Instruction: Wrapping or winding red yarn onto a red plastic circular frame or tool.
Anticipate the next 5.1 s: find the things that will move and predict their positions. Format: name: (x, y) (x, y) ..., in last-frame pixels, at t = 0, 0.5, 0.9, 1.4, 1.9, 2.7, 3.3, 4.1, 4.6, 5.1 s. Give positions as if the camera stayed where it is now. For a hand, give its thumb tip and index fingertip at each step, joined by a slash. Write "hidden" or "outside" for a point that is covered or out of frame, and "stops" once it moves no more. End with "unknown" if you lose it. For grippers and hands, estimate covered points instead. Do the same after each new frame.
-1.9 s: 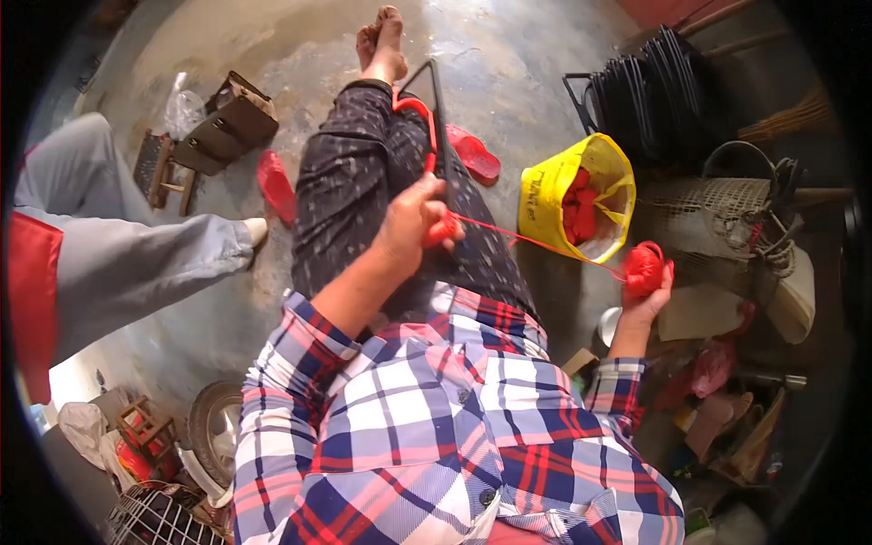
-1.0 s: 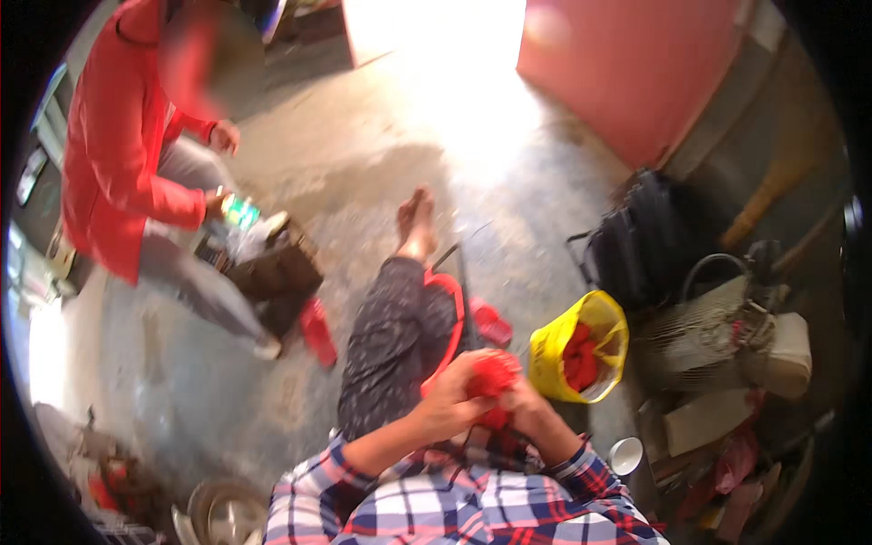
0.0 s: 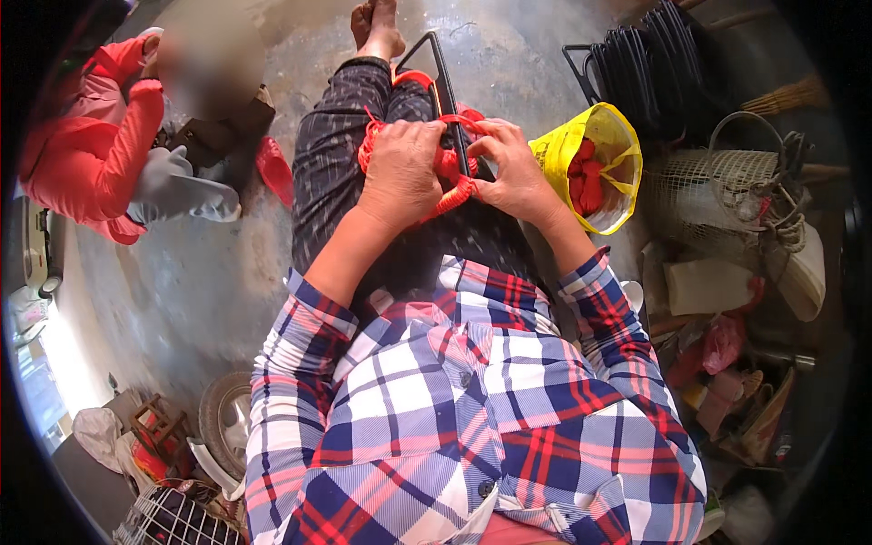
red yarn bundle: (373, 144) (437, 163) (522, 158) (583, 215) (516, 209) (541, 267) (492, 171) (660, 166) (516, 203) (579, 212)
left hand: (436, 159)/(439, 129) (440, 173)/(433, 155) (454, 176)/(451, 169) (460, 175)/(461, 183) (459, 178)/(462, 174) (476, 197)/(462, 169) (434, 144)/(444, 151) (444, 139)/(445, 140) (446, 173)/(459, 166) (439, 160)/(439, 149)
right hand: (472, 179)/(474, 155) (485, 182)/(478, 151) (577, 156)/(563, 142) (597, 172)/(588, 166) (490, 185)/(495, 170) (536, 260)/(532, 229) (497, 187)/(489, 164) (694, 157)/(677, 130) (504, 193)/(493, 176) (584, 189)/(578, 172)

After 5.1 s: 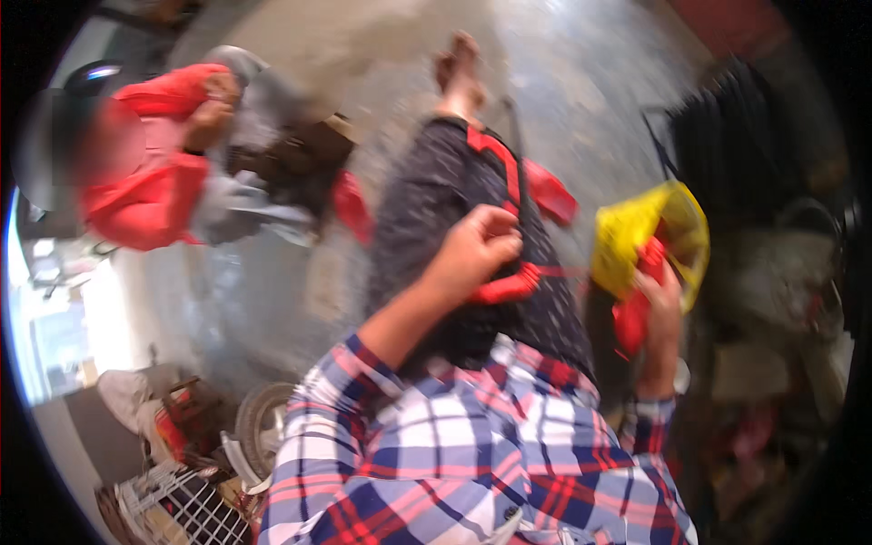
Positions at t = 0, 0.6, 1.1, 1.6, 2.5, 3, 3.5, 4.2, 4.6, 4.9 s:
red yarn bundle: (638, 297) (555, 247) (548, 238) stops
left hand: (518, 236)/(520, 222) (487, 161)/(467, 133) (474, 146)/(452, 125) (488, 170)/(480, 143) unknown
right hand: (646, 276)/(644, 257) (546, 238)/(552, 211) (539, 238)/(548, 213) (539, 235)/(543, 206) stops

